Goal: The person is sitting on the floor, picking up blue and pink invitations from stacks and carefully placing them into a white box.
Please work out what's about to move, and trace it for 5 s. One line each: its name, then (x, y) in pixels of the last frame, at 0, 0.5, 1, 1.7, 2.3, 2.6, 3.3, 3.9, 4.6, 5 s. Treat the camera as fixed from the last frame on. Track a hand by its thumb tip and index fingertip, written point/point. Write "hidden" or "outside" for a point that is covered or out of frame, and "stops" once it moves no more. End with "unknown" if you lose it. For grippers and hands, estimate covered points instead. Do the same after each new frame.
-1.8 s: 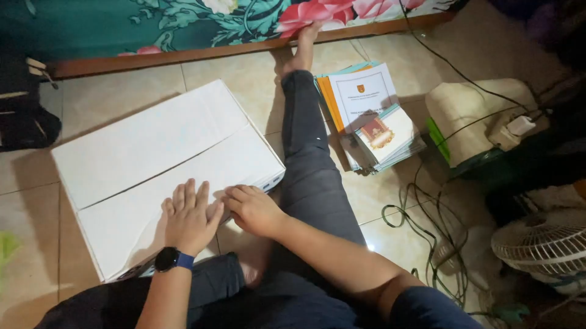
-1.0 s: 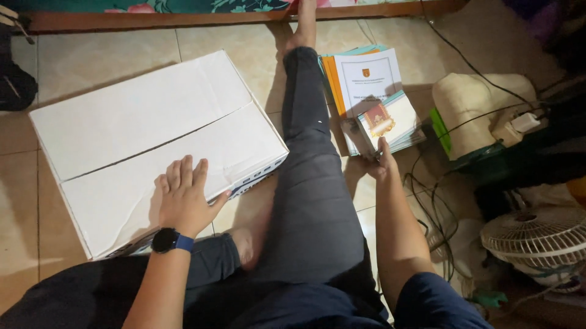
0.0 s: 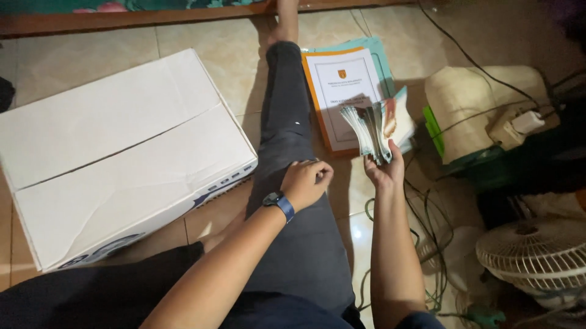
stack of folded teal, cream and maroon invitations: (377, 126) (294, 133) (150, 164) (110, 159) (113, 180) (99, 167) (72, 181) (118, 163) (124, 166) (131, 174)
left hand: (329, 173)/(330, 174) (242, 144)/(210, 114) (109, 188)/(101, 177) (127, 196)/(78, 158) (122, 209)/(38, 149) (112, 199)/(55, 160) (113, 210)/(41, 151) (118, 199)/(62, 159) (113, 202)/(67, 165) (127, 185)/(108, 179)
right hand: (396, 136)/(382, 141) (315, 180)/(293, 125) (267, 130)/(239, 140) (177, 168)/(183, 124) (183, 189)/(180, 132) (166, 181)/(179, 121) (117, 230)/(62, 156) (188, 171)/(192, 107) (193, 176)/(198, 152) (176, 160)/(193, 139)

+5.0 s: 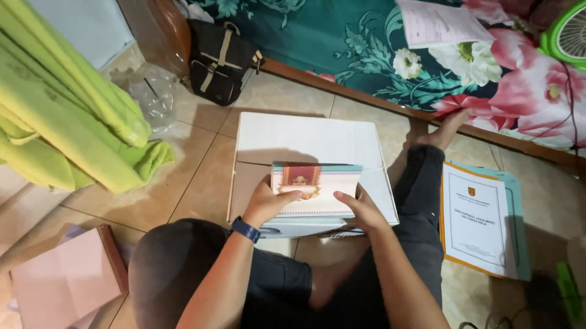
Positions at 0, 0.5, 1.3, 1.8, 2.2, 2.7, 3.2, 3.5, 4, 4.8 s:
stack of folded teal, cream and maroon invitations: (316, 189) (319, 186) (310, 172) (347, 175) (267, 182) (262, 174) (257, 179) stops
teal and cream invitation card: hidden hidden hidden hidden hidden (255, 173) (256, 172) (284, 173) (326, 184) (333, 189)
left hand: (306, 195)/(288, 184) (298, 184)/(287, 183) (307, 187)/(287, 187) (281, 175)/(272, 171) (223, 176)/(230, 180) (241, 179)/(235, 160) (251, 188)/(242, 165) (275, 196)/(278, 188) (336, 224)/(328, 206) (345, 232)/(344, 207)
right hand: (335, 194)/(344, 184) (351, 190)/(352, 185) (327, 179)/(314, 182) (367, 176)/(361, 179) (284, 178)/(286, 175) (262, 181)/(271, 171) (264, 177)/(267, 185) (342, 177)/(342, 158) (365, 188)/(366, 184) (360, 200)/(370, 192)

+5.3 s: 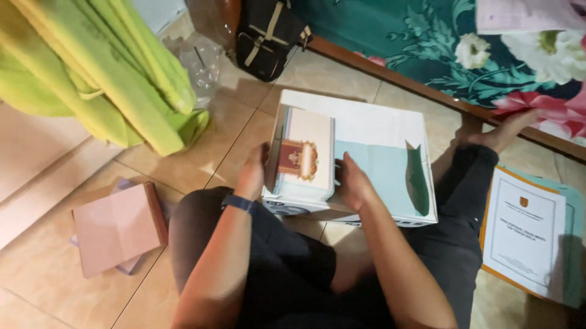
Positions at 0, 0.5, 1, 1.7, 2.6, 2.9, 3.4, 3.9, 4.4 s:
teal and cream invitation card: (380, 179) (380, 179) (380, 179) (376, 179) (410, 183) (410, 183) (410, 183) (410, 183) hidden
teal and cream invitation card: hidden hidden hidden hidden hidden (312, 148) (325, 145) (343, 157) (381, 184)
left hand: (261, 140)/(269, 142) (277, 149)/(276, 146) (381, 219)/(393, 199) (370, 229)/(372, 201) (374, 215)/(384, 201) (293, 150)/(279, 140) (346, 190)/(332, 187) (345, 199)/(354, 182) (368, 218)/(372, 198)
right hand: (348, 151)/(334, 159) (329, 153)/(320, 160) (402, 192)/(400, 182) (390, 164)/(409, 149) (381, 178)/(377, 165) (328, 188)/(329, 166) (334, 166)/(335, 158) (380, 152)/(391, 155) (424, 190)/(431, 190)

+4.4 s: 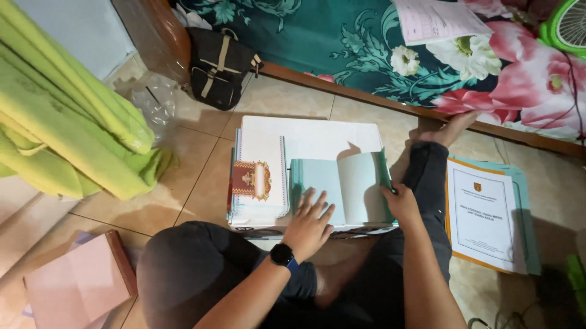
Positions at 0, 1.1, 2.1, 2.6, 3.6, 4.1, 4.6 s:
teal and cream invitation card: hidden hidden (237, 175) (240, 175) (340, 177) (334, 185) (331, 185)
left hand: (332, 226)/(333, 205) (334, 232)/(331, 205) (243, 182)/(228, 171) (258, 190)/(240, 164) (323, 216)/(323, 202) (331, 224)/(328, 200) (326, 218)/(317, 198)
right hand: (381, 187)/(389, 186) (333, 182)/(341, 166) (274, 208)/(272, 184) (271, 210)/(267, 190) (368, 185)/(376, 180) (369, 188)/(373, 183) (386, 188)/(385, 176)

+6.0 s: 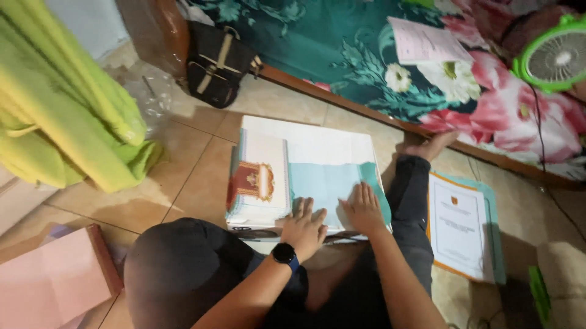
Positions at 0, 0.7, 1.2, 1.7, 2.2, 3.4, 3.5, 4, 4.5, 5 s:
teal and cream invitation card: hidden (230, 173) (242, 173) (339, 181) (340, 192) (337, 194) (339, 195) (336, 196) (336, 197) (332, 202)
left hand: (325, 225)/(325, 209) (253, 179)/(239, 171) (300, 213)/(292, 198) (325, 221)/(326, 208) (330, 227)/(326, 206) (327, 226)/(325, 208) (326, 227)/(325, 209) (326, 227)/(325, 208) (327, 226)/(324, 208) (322, 232)/(320, 227)
right hand: (339, 202)/(357, 184) (272, 203)/(272, 194) (292, 178)/(289, 178) (361, 185)/(369, 191) (361, 200)/(365, 198) (345, 198)/(350, 184) (330, 200)/(339, 179) (339, 181)/(356, 165) (344, 216)/(359, 202) (334, 188)/(335, 194)

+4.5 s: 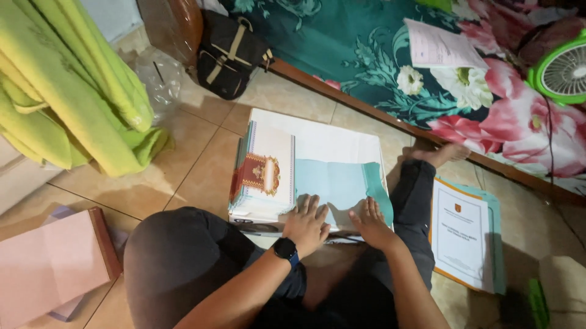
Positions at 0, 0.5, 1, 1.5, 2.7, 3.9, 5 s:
teal and cream invitation card: hidden hidden (260, 162) (287, 162) (333, 192) stops
left hand: (328, 224)/(326, 206) (324, 230)/(322, 225) (257, 179)/(241, 162) (308, 215)/(305, 201) (319, 223)/(320, 208) (327, 234)/(325, 208) (321, 238)/(326, 209)
right hand: (346, 215)/(362, 201) (337, 187)/(337, 192) (283, 201)/(283, 191) (318, 181)/(315, 178) (371, 196)/(373, 192) (350, 200)/(351, 185) (350, 216)/(365, 200)

